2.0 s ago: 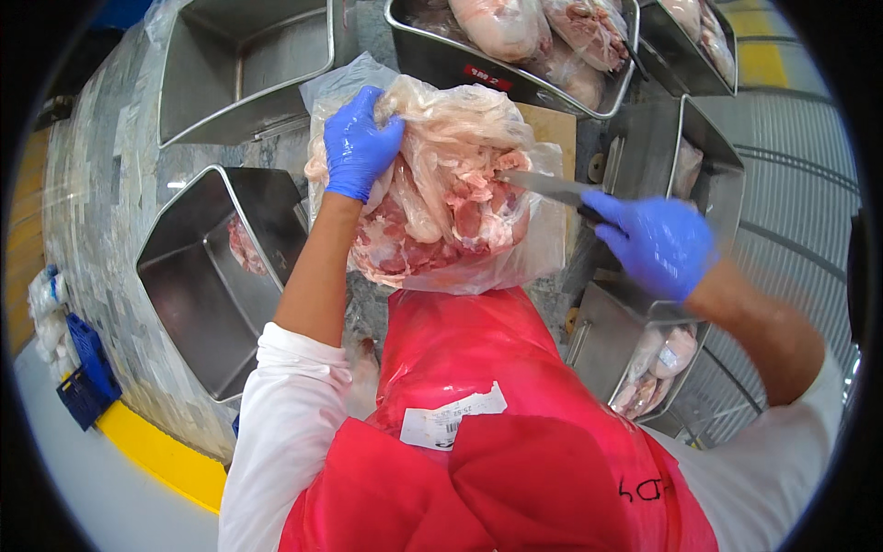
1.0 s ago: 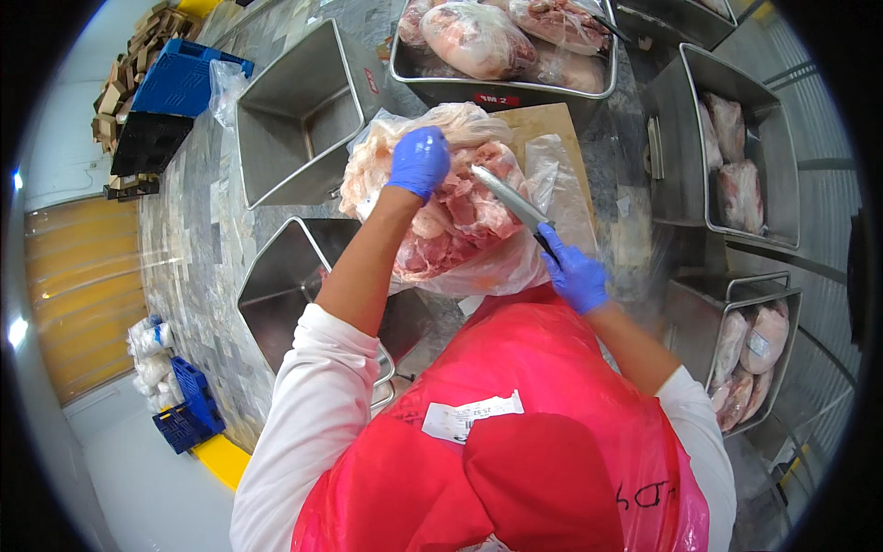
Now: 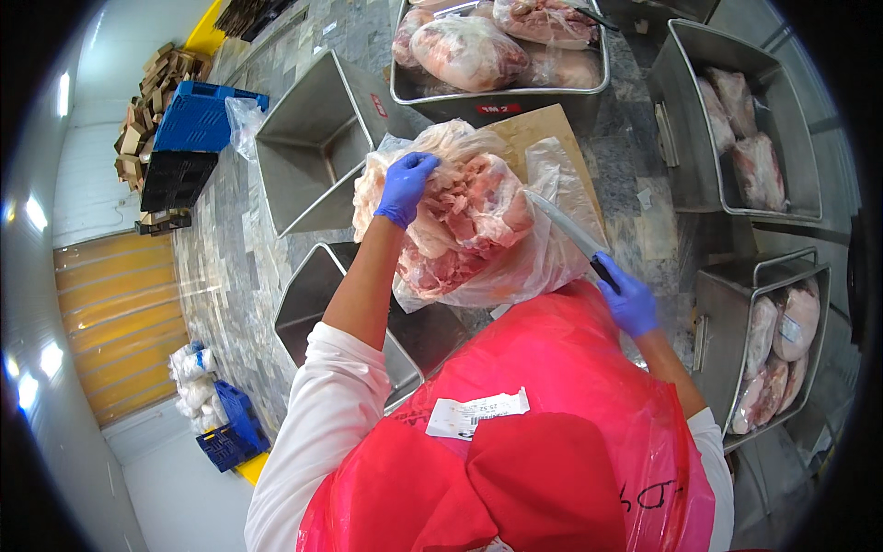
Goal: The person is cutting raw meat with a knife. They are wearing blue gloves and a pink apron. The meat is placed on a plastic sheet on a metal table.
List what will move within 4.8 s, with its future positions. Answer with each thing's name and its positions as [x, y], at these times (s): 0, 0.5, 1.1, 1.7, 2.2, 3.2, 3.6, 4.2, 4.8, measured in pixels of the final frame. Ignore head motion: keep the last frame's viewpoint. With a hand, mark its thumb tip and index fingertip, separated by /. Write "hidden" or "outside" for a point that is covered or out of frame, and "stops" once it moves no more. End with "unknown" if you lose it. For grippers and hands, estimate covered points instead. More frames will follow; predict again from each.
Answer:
black-handled knife: [575, 237] [563, 207] [530, 165] [533, 206] [543, 201] [549, 215] [599, 226] [550, 183] [550, 183]
crumpled translucent plastic wrap: [414, 157] [424, 173] [423, 180] [427, 171] [398, 172] [389, 179] [423, 169] [396, 170] [411, 159]
left hand: [434, 160]/[438, 160] [394, 148]/[370, 144] [399, 173]/[378, 177] [390, 168]/[372, 173] [470, 168]/[465, 157] [426, 136]/[432, 140] [407, 169]/[397, 162] [452, 159]/[446, 175] [455, 154]/[459, 166]
right hand: [603, 283]/[604, 254] [603, 254]/[590, 222] [571, 182]/[554, 165] [557, 245]/[552, 218] [581, 241]/[570, 212] [583, 263]/[577, 230] [625, 276]/[627, 243] [480, 191]/[482, 159] [475, 198]/[479, 178]

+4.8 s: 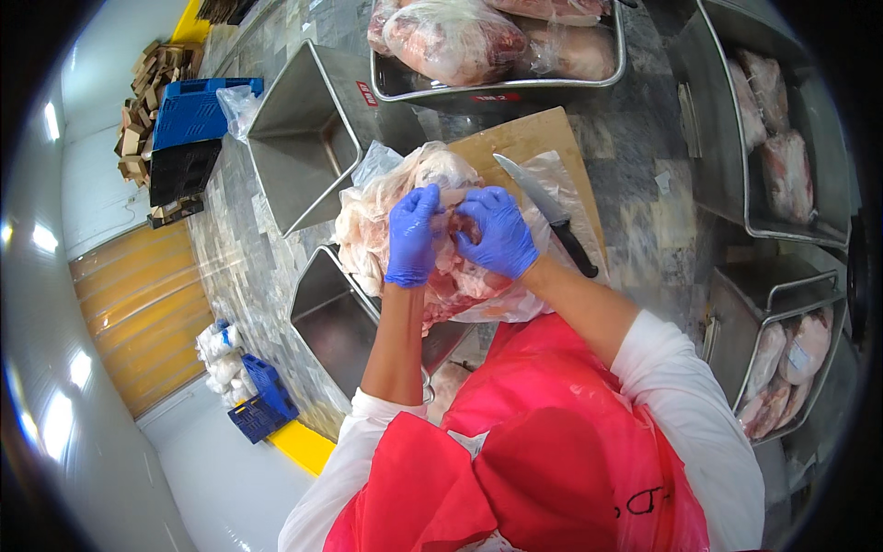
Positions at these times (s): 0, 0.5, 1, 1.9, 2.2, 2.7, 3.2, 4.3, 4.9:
black-handled knife: [548, 211] [548, 211] [548, 211] [598, 266] [567, 295] [528, 256] [540, 271] [529, 278] [535, 243]
large raw pork leg: [447, 253] [468, 248] [465, 246] [452, 251] [451, 247] [448, 253] [444, 256] [447, 245] [446, 248]
crumpled translucent plastic wrap: [386, 197] [413, 190] [410, 190] [425, 193] [419, 191] [423, 200] [423, 204] [414, 192] [412, 197]
left hand: [435, 187]/[441, 198] [471, 197]/[450, 185] [478, 240]/[437, 209] [391, 193]/[350, 174] [384, 200]/[365, 175] [386, 202]/[369, 186] [383, 201]/[369, 194] [368, 198]/[356, 200] [373, 206]/[358, 208]
right hand: [461, 233]/[463, 211] [504, 186]/[498, 188] [490, 174]/[487, 188] [621, 289]/[625, 263] [622, 324]/[616, 291] [597, 268]/[592, 243] [583, 306]/[583, 276] [540, 307]/[554, 285] [601, 255]/[596, 224]

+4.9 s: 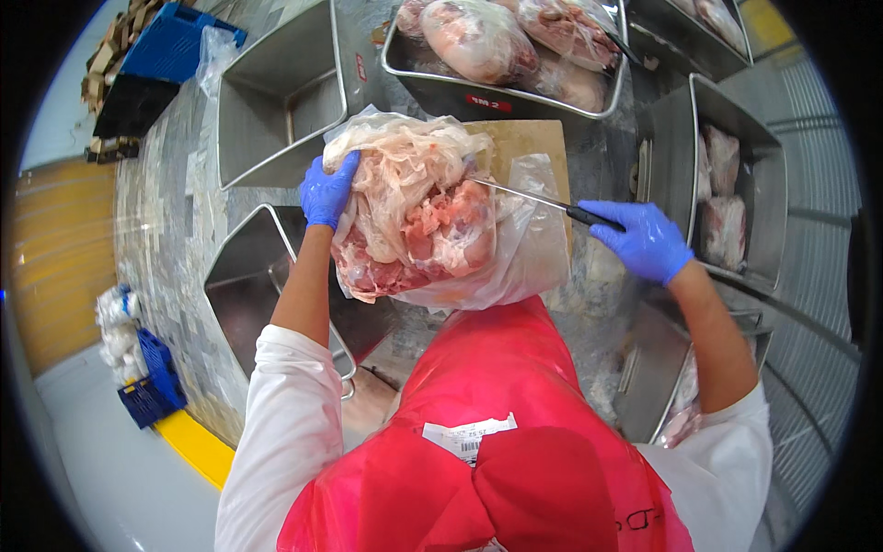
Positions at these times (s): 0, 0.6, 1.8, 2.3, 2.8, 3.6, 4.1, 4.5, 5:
black-handled knife: [552, 203] [509, 173] [508, 243] [525, 215] [512, 197] [520, 230] [542, 242] [550, 215] [534, 226]
right hand: [596, 232]/[590, 208] [562, 178]/[555, 169] [519, 291]/[535, 259] [559, 231]/[567, 222] [560, 210]/[564, 202] [541, 269]/[553, 247] [558, 285]/[568, 260] [600, 239]/[591, 216] [571, 254]/[573, 241]

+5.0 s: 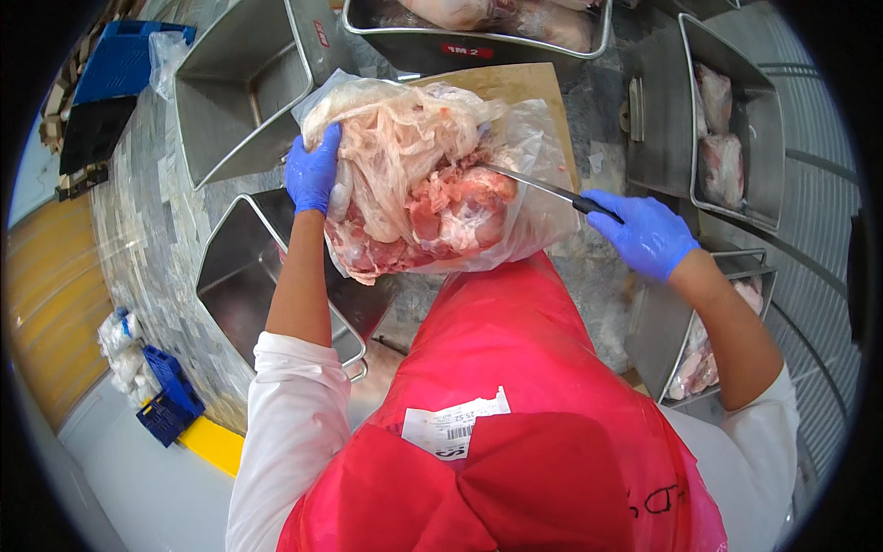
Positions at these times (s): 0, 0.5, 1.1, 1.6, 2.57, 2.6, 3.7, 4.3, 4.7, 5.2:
black-handled knife: [556, 190] [536, 202] [532, 198] [590, 209] [530, 170] [530, 170] [530, 170] [530, 170] [530, 170] hidden
crumpled translucent plastic wrap: [395, 134] [392, 132] [397, 130] [394, 127] [382, 143] [385, 143] [363, 153] [363, 139] [378, 129] [337, 133]
left hand: [336, 126]/[316, 137] [333, 137]/[313, 151] [336, 129]/[312, 141] [336, 130]/[310, 142] [495, 207]/[490, 167] [496, 208]/[491, 169] [373, 199]/[321, 189] [352, 172]/[347, 165] [342, 141]/[340, 141] [302, 156]/[303, 144]
right hand: [594, 216]/[591, 199] [567, 231]/[574, 206] [569, 204]/[574, 190] [600, 237]/[601, 218] [478, 91]/[469, 98] [475, 84]/[468, 93] [436, 220]/[419, 180] [436, 220]/[428, 200] [447, 228]/[438, 214] [452, 223]/[444, 212]

